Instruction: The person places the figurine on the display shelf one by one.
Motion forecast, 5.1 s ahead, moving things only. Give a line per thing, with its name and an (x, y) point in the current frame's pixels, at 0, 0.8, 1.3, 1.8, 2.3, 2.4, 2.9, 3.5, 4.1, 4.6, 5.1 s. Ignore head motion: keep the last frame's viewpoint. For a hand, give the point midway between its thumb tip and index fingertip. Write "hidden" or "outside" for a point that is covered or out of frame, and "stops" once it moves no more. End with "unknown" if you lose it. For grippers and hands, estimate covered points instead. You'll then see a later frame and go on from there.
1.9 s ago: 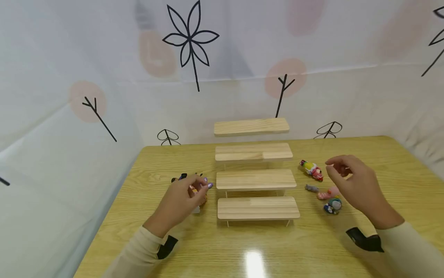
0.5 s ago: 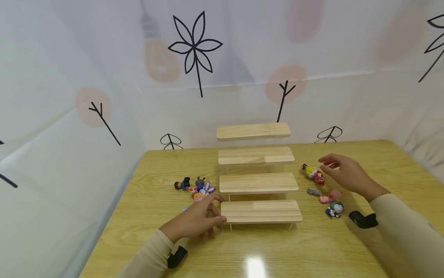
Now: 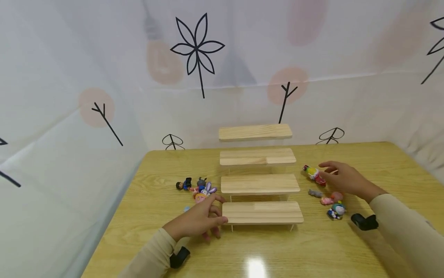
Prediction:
pink bear figurine in yellow and white outfit: (314, 175) (314, 174) (314, 176) (315, 175) (317, 167) (318, 164) (323, 146) (311, 136) (292, 136) (275, 135) (265, 134)
right hand: (325, 170) (321, 175) (321, 178) (320, 174) (322, 166) (323, 163) (332, 143) (320, 131) (300, 132) (283, 130) (271, 130)

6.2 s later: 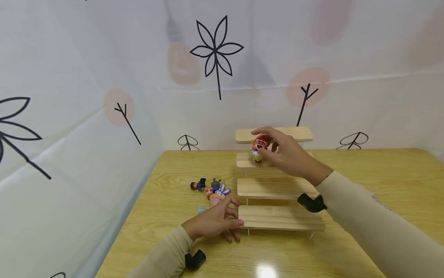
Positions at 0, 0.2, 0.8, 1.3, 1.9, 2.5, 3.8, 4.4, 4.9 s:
right hand: (261, 142) (258, 143) (256, 142) (273, 143) (321, 167) (339, 179) (349, 184) (344, 195) (340, 201)

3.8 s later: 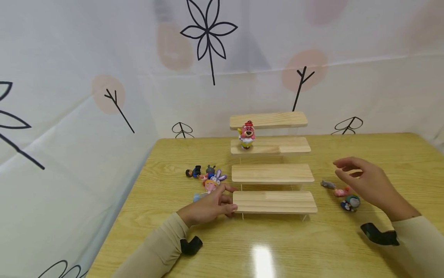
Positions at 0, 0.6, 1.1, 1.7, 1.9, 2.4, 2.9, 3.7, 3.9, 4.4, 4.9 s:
small gray Totoro figurine: (328, 185) (328, 185) (327, 184) (327, 188) (327, 187) (327, 188) (326, 188) (324, 181) (324, 178) (325, 174) (322, 168)
right hand: (343, 169) (337, 181) (333, 186) (332, 191) (332, 191) (332, 191) (331, 191) (330, 182) (330, 180) (330, 176) (327, 168)

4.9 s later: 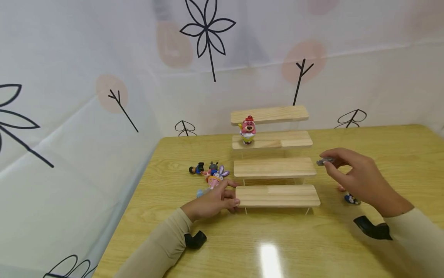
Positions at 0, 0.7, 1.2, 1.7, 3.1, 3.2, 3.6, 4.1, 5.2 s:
small gray Totoro figurine: (324, 161) (301, 145) (287, 139) (277, 136) (265, 136) stops
right hand: (329, 162) (307, 146) (291, 140) (280, 136) (267, 134) (267, 134) (269, 134) (283, 139) (316, 164)

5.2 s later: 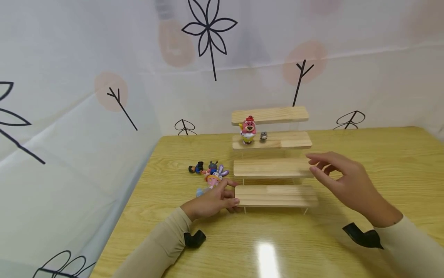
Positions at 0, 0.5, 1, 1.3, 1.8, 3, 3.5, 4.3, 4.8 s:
right hand: (316, 165) (340, 159) (352, 161) (354, 168) (357, 176) (353, 179) (355, 178) (354, 183) (353, 175)

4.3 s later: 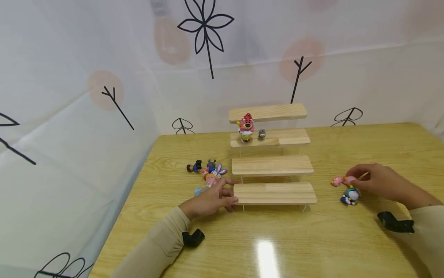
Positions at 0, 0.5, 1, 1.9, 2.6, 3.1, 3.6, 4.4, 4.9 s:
round pink duck figurine: (350, 181) (349, 175) (347, 158) (338, 157) (326, 163) (313, 164) (306, 157) (290, 142) (284, 136)
right hand: (352, 180) (351, 172) (350, 159) (342, 153) (329, 162) (317, 165) (309, 157) (294, 141) (287, 133)

